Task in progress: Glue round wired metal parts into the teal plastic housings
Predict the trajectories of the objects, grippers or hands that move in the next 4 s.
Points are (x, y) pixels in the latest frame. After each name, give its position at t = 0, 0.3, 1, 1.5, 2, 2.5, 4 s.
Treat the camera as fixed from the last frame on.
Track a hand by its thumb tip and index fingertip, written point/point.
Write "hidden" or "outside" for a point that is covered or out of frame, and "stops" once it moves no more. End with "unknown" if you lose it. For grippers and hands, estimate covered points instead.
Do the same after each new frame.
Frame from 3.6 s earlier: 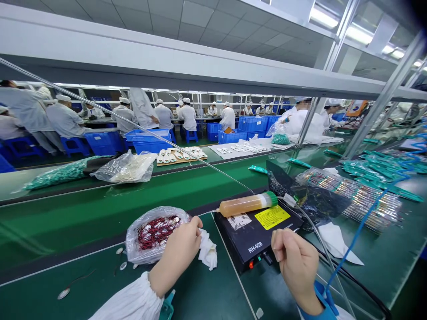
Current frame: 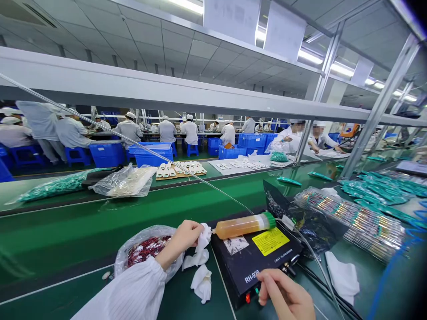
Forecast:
glue syringe with green cap: (244, 225) (244, 225) (242, 232) (242, 234) (243, 234) (243, 234) (259, 226)
white wiping cloth: (202, 242) (202, 249) (201, 255) (192, 258) (199, 254) (194, 255) hidden
left hand: (208, 229)/(205, 230) (210, 232)/(208, 234) (210, 235)/(208, 232) (194, 232)/(192, 229) (209, 238)/(206, 235) (196, 239)/(194, 238) (260, 226)/(254, 215)

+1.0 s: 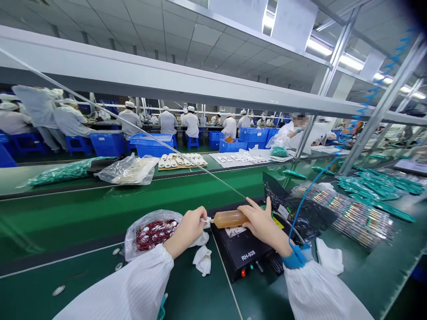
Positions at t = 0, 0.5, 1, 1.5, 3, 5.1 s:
glue syringe with green cap: (240, 218) (240, 219) (241, 220) (241, 220) (256, 212) (202, 279)
white wiping cloth: (202, 236) (194, 237) (200, 235) (196, 235) hidden (170, 253)
left hand: (211, 220)/(208, 217) (196, 217)/(193, 214) (209, 223)/(207, 220) (198, 223)/(196, 222) (258, 213)/(252, 204) unknown
right hand: (250, 220)/(237, 213) (253, 222)/(239, 213) (253, 223)/(239, 213) (252, 222)/(239, 212) (268, 220)/(259, 222) (202, 269)/(207, 248)

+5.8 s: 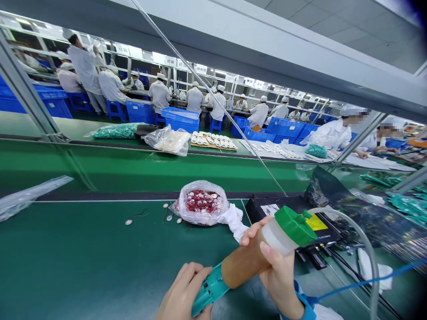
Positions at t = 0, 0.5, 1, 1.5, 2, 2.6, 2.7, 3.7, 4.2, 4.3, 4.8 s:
glue syringe with green cap: (267, 249) (266, 250) (267, 250) (267, 250) (268, 249) (268, 247) (268, 248) (274, 259) (276, 264) stops
right hand: (264, 242)/(264, 224) (264, 243)/(264, 224) (263, 243)/(264, 224) (264, 243)/(264, 223) (264, 242)/(264, 223) (266, 242)/(266, 223) (266, 241)/(267, 223) (260, 259)/(261, 245) (257, 266)/(249, 261) (256, 268)/(250, 260) (253, 271)/(252, 258)

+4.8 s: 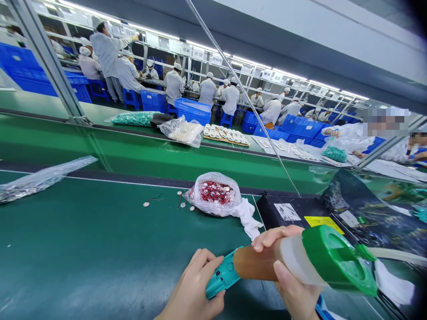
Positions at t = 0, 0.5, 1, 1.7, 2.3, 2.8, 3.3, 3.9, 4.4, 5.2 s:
glue syringe with green cap: (296, 260) (299, 263) (299, 265) (292, 257) (296, 256) (292, 252) (294, 254) (293, 251) (302, 251) (301, 245)
right hand: (271, 262)/(268, 250) (271, 265)/(273, 253) (277, 263)/(283, 240) (278, 253)/(278, 236) (280, 251)/(285, 229) (281, 249)/(283, 231) (280, 251)/(281, 232) (280, 248)/(280, 227) (292, 248)/(291, 228) (287, 239)/(291, 223)

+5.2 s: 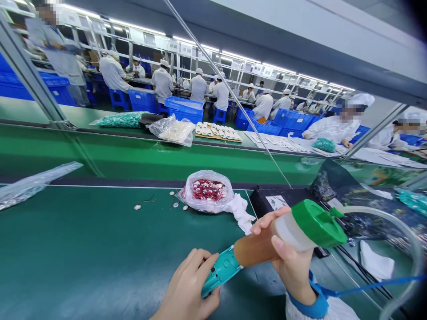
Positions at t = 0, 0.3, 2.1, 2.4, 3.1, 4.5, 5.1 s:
glue syringe with green cap: (286, 236) (299, 233) hidden hidden (291, 195) stops
teal plastic housing: (221, 271) (222, 269) hidden hidden (233, 275) (233, 275) hidden
right hand: (274, 231)/(277, 215) (299, 225)/(298, 209) unknown

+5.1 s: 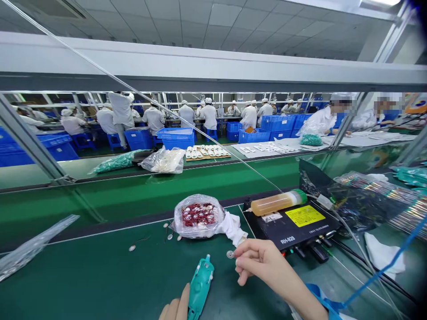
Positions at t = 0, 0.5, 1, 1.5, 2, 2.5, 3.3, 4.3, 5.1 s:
round wired metal disc: (230, 254) (217, 277) (213, 291) (217, 293) (216, 294) (215, 295) (216, 294) (215, 294) (210, 291)
right hand: (232, 260)/(234, 262) (220, 283)/(220, 285) (217, 289)/(216, 296) (221, 288)/(220, 296) (221, 290)/(222, 299) (219, 294)/(218, 300) (229, 296)/(220, 306) (228, 292)/(221, 300) (229, 312)/(217, 279)

